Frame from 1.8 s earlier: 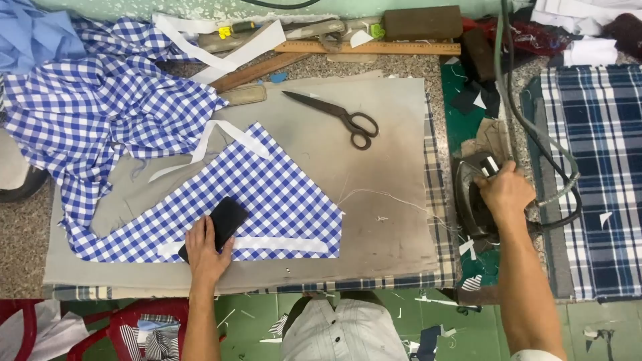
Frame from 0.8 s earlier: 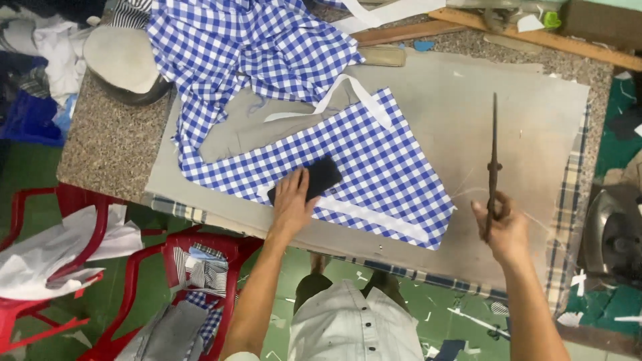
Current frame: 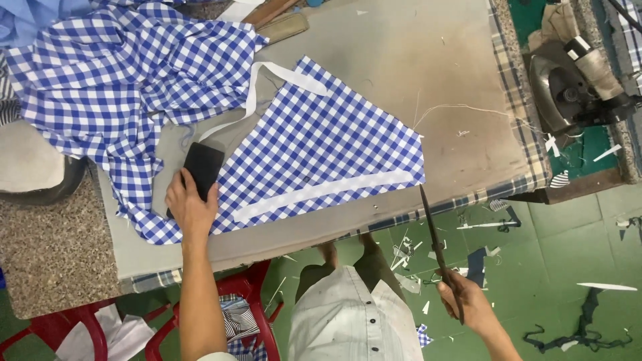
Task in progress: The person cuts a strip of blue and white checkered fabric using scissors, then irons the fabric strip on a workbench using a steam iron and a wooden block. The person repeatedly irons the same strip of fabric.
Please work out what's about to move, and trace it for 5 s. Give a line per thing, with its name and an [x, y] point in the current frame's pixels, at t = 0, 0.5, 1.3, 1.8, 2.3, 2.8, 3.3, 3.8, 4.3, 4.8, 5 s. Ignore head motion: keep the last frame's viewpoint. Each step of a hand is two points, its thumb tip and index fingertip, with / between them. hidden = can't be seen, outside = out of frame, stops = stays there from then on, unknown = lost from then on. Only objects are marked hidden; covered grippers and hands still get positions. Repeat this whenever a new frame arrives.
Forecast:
large tailor's scissors: [439, 253] [446, 257] [488, 190] [504, 148] [501, 144] [467, 154] [458, 155] [436, 160] [405, 165] [379, 169] [370, 170]
blue checkered strip with white band: [326, 192] [336, 188] [321, 195] [312, 197] [303, 198] [311, 195] [314, 192] stops
left hand: [214, 184]/[184, 169] [286, 201]/[258, 178] [320, 207]/[292, 190] [407, 169]/[376, 165] [421, 167]/[392, 160] [431, 182]/[395, 183] [427, 183]/[395, 183] [427, 182]/[395, 182] [388, 186]/[350, 192] [357, 189]/[321, 197] [356, 189]/[320, 197]
right hand: [440, 287]/[433, 274] [446, 287]/[435, 285] [509, 216]/[514, 225] [540, 155]/[531, 168] [539, 146]/[519, 151] [505, 153]/[500, 164] [500, 154]/[497, 162] [476, 162]/[461, 159] [441, 165]/[436, 165] [414, 167]/[416, 169] [402, 170]/[405, 172]

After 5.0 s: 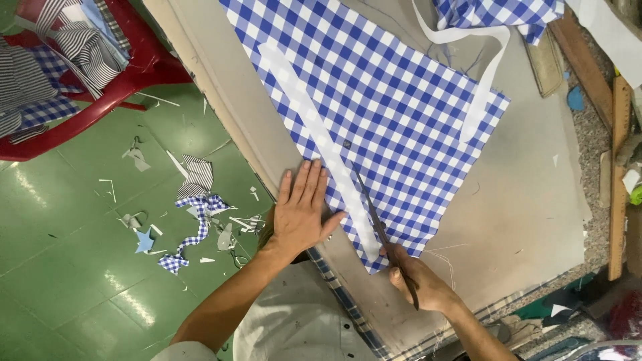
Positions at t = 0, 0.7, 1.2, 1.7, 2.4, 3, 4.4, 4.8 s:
large tailor's scissors: [382, 233] [388, 239] [389, 238] [374, 211] [366, 180] [348, 147] [267, 206] [173, 161]
blue checkered strip with white band: [321, 146] [324, 150] [324, 149] [326, 153] [328, 156] [330, 158] [332, 172] [332, 172]
left hand: [347, 213]/[325, 168] [348, 210]/[326, 167] [348, 210]/[323, 167] [347, 209]/[322, 167] [327, 162]/[298, 119] [325, 163]/[296, 117] outside [225, 11]/outside
right hand: [390, 269]/[377, 256] [401, 276]/[384, 265] [401, 278]/[387, 262] [378, 250]/[374, 245] [374, 218]/[367, 219] [352, 173]/[349, 188] [229, 237]/[221, 232] [132, 192]/[134, 193]

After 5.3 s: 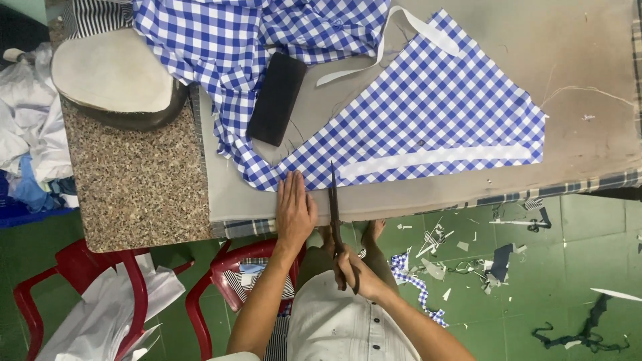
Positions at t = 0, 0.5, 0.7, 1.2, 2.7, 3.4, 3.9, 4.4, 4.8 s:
metal steam iron: outside outside outside outside outside [605, 135] [591, 150] [583, 142] [614, 132]
large tailor's scissors: [337, 229] [336, 224] [357, 230] [502, 225] [533, 45] stops
left hand: [309, 196]/[300, 175] [310, 197]/[300, 175] [314, 195]/[301, 175] [356, 178]/[334, 152] [496, 109]/[490, 90] [483, 35]/[480, 20] outside outside [466, 24]/[451, 35]
right hand: [341, 253]/[337, 276] [336, 247]/[336, 263] [365, 256]/[352, 261] [506, 249]/[475, 247] outside [641, 123]/outside [637, 142]/[637, 149] [624, 137]/[637, 121] outside

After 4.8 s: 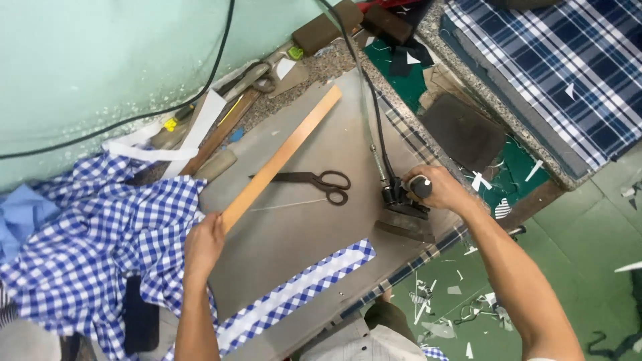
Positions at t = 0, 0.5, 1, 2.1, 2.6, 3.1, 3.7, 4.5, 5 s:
metal steam iron: [406, 209] [397, 212] [394, 211] [394, 211] [394, 211] [395, 211] [382, 219] [387, 222] [387, 224]
wooden ruler: [279, 160] [261, 221] [453, 221] outside outside [339, 338] [364, 348] [362, 341] [363, 349]
left hand: [218, 216]/[222, 220] [247, 336]/[255, 324] [340, 318]/[354, 315] outside [380, 341]/[389, 337] [399, 202]/[400, 194] [380, 206]/[374, 207] stops
right hand: [404, 196]/[404, 179] [388, 209]/[376, 192] [433, 321]/[430, 323] outside outside/[383, 346] [386, 291]/[395, 274] [405, 309]/[405, 289] [407, 302]/[404, 282] [405, 306]/[401, 286]

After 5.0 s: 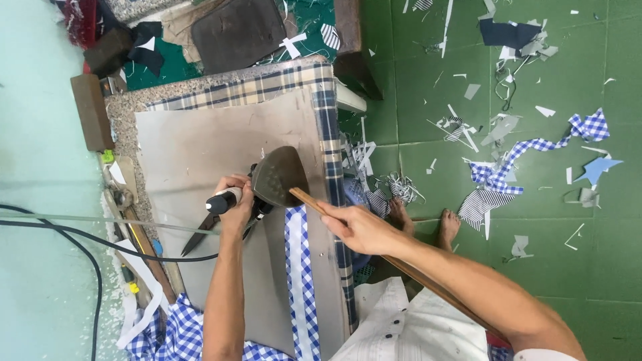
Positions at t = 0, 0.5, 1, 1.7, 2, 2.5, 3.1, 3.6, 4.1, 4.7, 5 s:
metal steam iron: [266, 183] [269, 183] [270, 183] [253, 184] [213, 170] [203, 9] [121, 44] [215, 24] [214, 16] [215, 114] [272, 224]
wooden ruler: [393, 261] [402, 270] [398, 278] [477, 194] [478, 138] [433, 15] [195, 141] [192, 275] [182, 250] stops
blue checkered strip with white band: [300, 284] [300, 284] [300, 284] [300, 284] [300, 284] [300, 284] [300, 284] [300, 284] [300, 284] [300, 284] [297, 306]
left hand: [248, 183]/[243, 190] [250, 181]/[244, 188] [250, 182]/[246, 189] [234, 180]/[229, 186] [199, 170]/[190, 173] [224, 6]/outside [263, 115]/[252, 110] [179, 285]/[185, 280] [234, 204]/[206, 205] [275, 193]/[261, 192] [320, 309]/[297, 320]
right hand: [332, 227]/[322, 212] [338, 236]/[328, 221] [323, 241]/[310, 220] [482, 205]/[461, 185] [480, 145]/[461, 127] [414, 9]/outside [179, 165]/[147, 149] outside/[242, 20] outside [231, 86]/[208, 72] [290, 200]/[273, 194]

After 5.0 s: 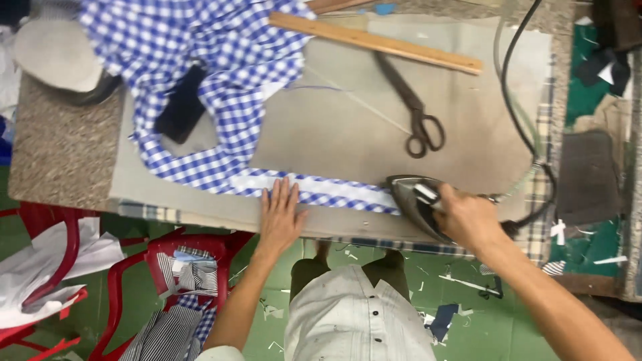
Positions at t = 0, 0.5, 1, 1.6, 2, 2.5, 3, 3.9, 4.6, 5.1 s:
metal steam iron: [431, 208] [282, 190] [271, 191] [248, 182] [210, 174] [209, 174] [224, 181] [335, 183] stops
black rectangular block: [182, 106] [182, 106] [182, 106] [182, 106] [182, 106] [182, 106] [182, 106] [182, 106] [187, 89] [191, 152]
blue checkered strip with white band: [316, 191] [287, 191] stops
large blue checkered fabric: [201, 55] [204, 79] stops
left hand: [307, 210]/[297, 184] [212, 186]/[199, 167] [197, 183]/[181, 174] [197, 181]/[177, 177] [190, 186]/[171, 181] [148, 220]/[145, 205] [217, 210]/[199, 198] [258, 196]/[239, 177] [200, 119]/[182, 89] [205, 169]/[187, 146]
right hand: [436, 215]/[448, 201] [294, 194]/[284, 172] [312, 205]/[288, 176] [262, 190]/[273, 171] [225, 184]/[237, 166] [214, 182]/[217, 164] [222, 185]/[235, 169] [316, 197]/[330, 183] [314, 196]/[330, 183] [315, 202]/[330, 185]

